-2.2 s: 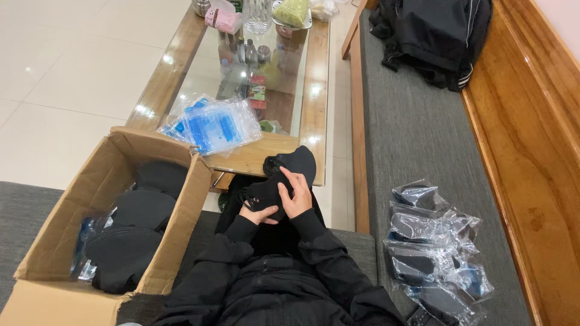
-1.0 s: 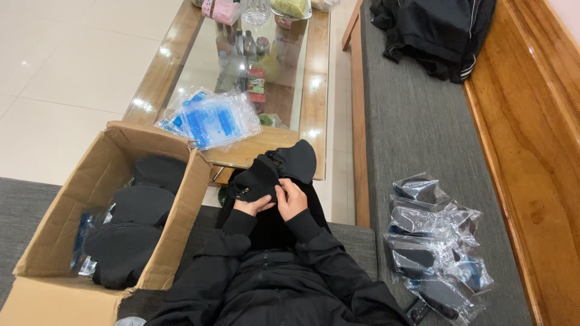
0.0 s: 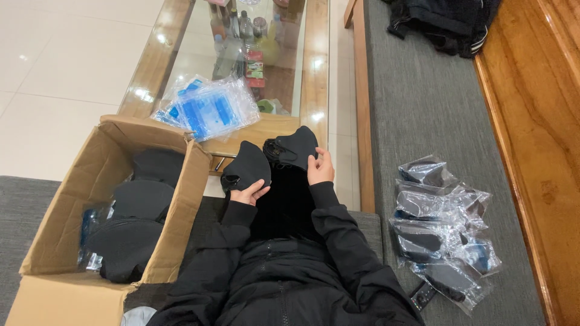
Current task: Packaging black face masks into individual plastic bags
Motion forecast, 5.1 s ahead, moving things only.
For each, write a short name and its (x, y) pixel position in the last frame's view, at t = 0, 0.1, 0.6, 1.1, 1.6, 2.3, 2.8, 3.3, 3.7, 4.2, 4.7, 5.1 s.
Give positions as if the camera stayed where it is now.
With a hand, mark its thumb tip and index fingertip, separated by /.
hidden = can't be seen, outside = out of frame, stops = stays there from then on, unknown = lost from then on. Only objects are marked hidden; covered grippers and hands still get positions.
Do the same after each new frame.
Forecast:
small bunch of black face masks: (246, 168) (247, 168) (248, 167) (249, 167) (258, 172) (264, 180) (258, 178) (249, 174) (247, 174) (248, 167) stops
black face mask: hidden hidden hidden hidden hidden hidden hidden (251, 174) (262, 164) (294, 146) (292, 146) (298, 146)
left hand: (267, 183)/(254, 188) (268, 183)/(254, 185) (267, 183)/(258, 183) (266, 179)/(257, 176) (273, 182)/(264, 173) (281, 191)/(275, 185) (276, 186)/(270, 179) (271, 184)/(260, 173) (268, 182)/(256, 173) stops
right hand: (312, 157)/(317, 150) (310, 158)/(319, 150) (302, 159)/(307, 148) (302, 158)/(308, 146) (278, 167)/(282, 154) (282, 166)/(282, 155) (281, 169)/(281, 168) (273, 179)/(273, 175) (286, 165)/(287, 159) (309, 159)/(312, 154) (305, 159)/(310, 149) (303, 160)/(309, 148)

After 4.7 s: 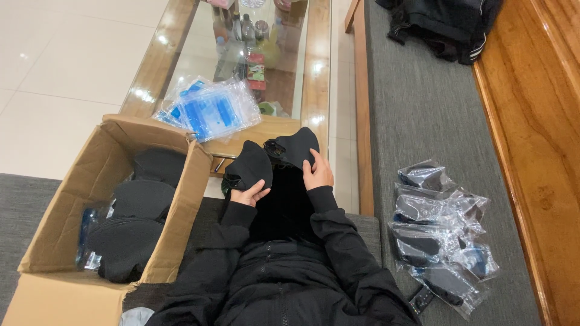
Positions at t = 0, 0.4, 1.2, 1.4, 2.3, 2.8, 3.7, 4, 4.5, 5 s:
small bunch of black face masks: (249, 168) (252, 168) (263, 170) (267, 174) (264, 178) (256, 169) (253, 169) (253, 169) (256, 168) (267, 173)
black face mask: hidden hidden hidden hidden hidden (255, 170) (296, 146) stops
left hand: (267, 182)/(257, 173) (266, 182)/(257, 175) (274, 183)/(270, 178) (278, 186)/(272, 179) (278, 187)/(273, 180) (269, 181)/(263, 175) (266, 183)/(257, 173) (266, 182)/(256, 171) (266, 180)/(257, 168) (276, 186)/(270, 177)
right hand: (306, 161)/(311, 151) (304, 161)/(310, 149) (283, 173)/(287, 154) (283, 169)/(291, 149) (280, 171)/(285, 169) (272, 181)/(273, 177) (311, 160)/(315, 154) (306, 161)/(310, 149) (305, 162)/(309, 151) (281, 173)/(288, 158)

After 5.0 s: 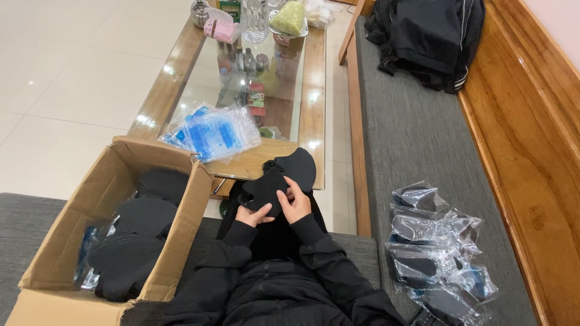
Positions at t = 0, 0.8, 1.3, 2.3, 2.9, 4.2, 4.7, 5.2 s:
small bunch of black face masks: (264, 192) (264, 199) (254, 188) (249, 186) (253, 191) (263, 187) (267, 197) (265, 205)
black face mask: hidden hidden (254, 188) (294, 165) stops
left hand: (273, 204)/(267, 196) (277, 209)/(273, 202) (266, 198)/(260, 191) (259, 204)/(257, 204) (264, 205)/(258, 194) (271, 206)/(266, 197) (276, 215)/(272, 202) (278, 219)/(274, 210)
right hand: (278, 192)/(284, 177) (280, 187)/(282, 185) (268, 199)/(270, 195) (307, 176)/(307, 173) (308, 181)/(313, 170) (283, 180)/(281, 165) (281, 187)/(281, 170) (275, 204)/(278, 199)

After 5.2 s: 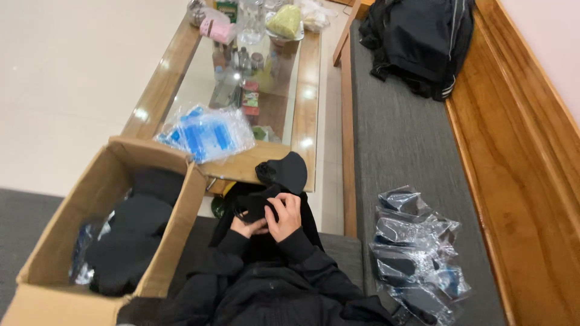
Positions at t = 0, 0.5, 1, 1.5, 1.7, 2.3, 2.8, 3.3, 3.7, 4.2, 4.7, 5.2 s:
small bunch of black face masks: (256, 206) (253, 202) (252, 200) (243, 198) (246, 197) (245, 196) (250, 196) (250, 196) (247, 194) (248, 204) (282, 166) (285, 168)
black face mask: hidden (248, 205) (249, 208) (283, 168) (284, 167) (283, 168) (283, 168) (283, 168) (283, 168) (283, 168) hidden hidden
left hand: (268, 219)/(264, 210) (269, 217)/(262, 205) (265, 217)/(260, 210) (251, 209)/(250, 215) (253, 209)/(252, 214) (251, 209)/(250, 215) (256, 210)/(255, 208) (255, 210)/(253, 218) (255, 205)/(251, 214) (255, 210)/(251, 205) (254, 211)/(249, 197) (253, 211)/(249, 197)
right hand: (265, 205)/(268, 201) (268, 213)/(266, 210) (268, 209)/(264, 207) (290, 182)/(291, 178) (295, 180)/(300, 175) (289, 179)/(292, 169) (288, 179)/(292, 169) (291, 180)/(295, 169) (258, 211)/(255, 207) (264, 206)/(258, 201) (291, 177)/(293, 176) (298, 176)/(310, 167)

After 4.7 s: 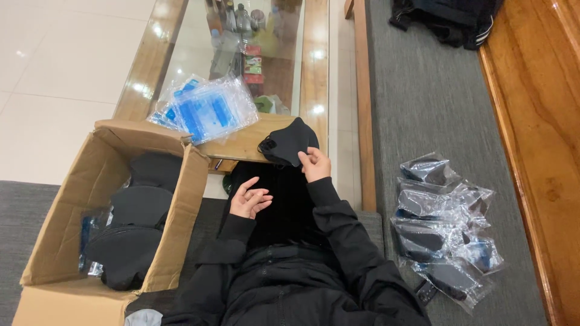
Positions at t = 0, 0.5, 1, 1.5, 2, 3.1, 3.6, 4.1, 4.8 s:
left hand: (262, 192)/(256, 178) (261, 192)/(257, 177) (266, 189)/(265, 176) (275, 149)/(270, 129) (285, 145)/(287, 120) (290, 151)/(295, 122) stops
right hand: (300, 153)/(303, 151) (308, 151)/(321, 140) (296, 152)/(319, 140) (298, 153)/(316, 144) (291, 148)/(306, 131) stops

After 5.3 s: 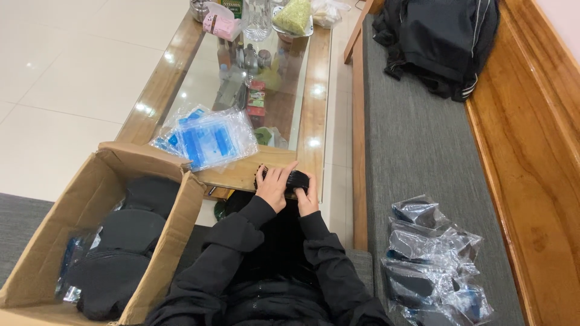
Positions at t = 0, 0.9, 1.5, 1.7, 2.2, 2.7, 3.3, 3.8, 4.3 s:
thick stack of black face masks: (287, 179) (288, 182) (289, 182) (282, 191) (283, 192) (287, 193) (284, 194) (285, 194) (306, 185)
clear plastic bag with blue print: (217, 139) (217, 139) (217, 139) (217, 139) (217, 139) (217, 139) (220, 139) (222, 140) (256, 172)
left hand: (281, 188)/(296, 163) (280, 194)/(295, 166) (295, 188)/(266, 159) (291, 189)/(258, 162) (277, 184)/(269, 171) (239, 166)/(231, 142) (227, 161)/(225, 161) (226, 169)/(224, 147) (274, 192)/(267, 180)
right hand: (296, 187)/(299, 173) (296, 189)/(299, 178) (294, 194)/(297, 191) (287, 198)/(290, 189) (283, 197)/(287, 186) (290, 195)/(295, 192) (288, 197)/(293, 190) (287, 198)/(295, 191) (304, 188)/(314, 180)

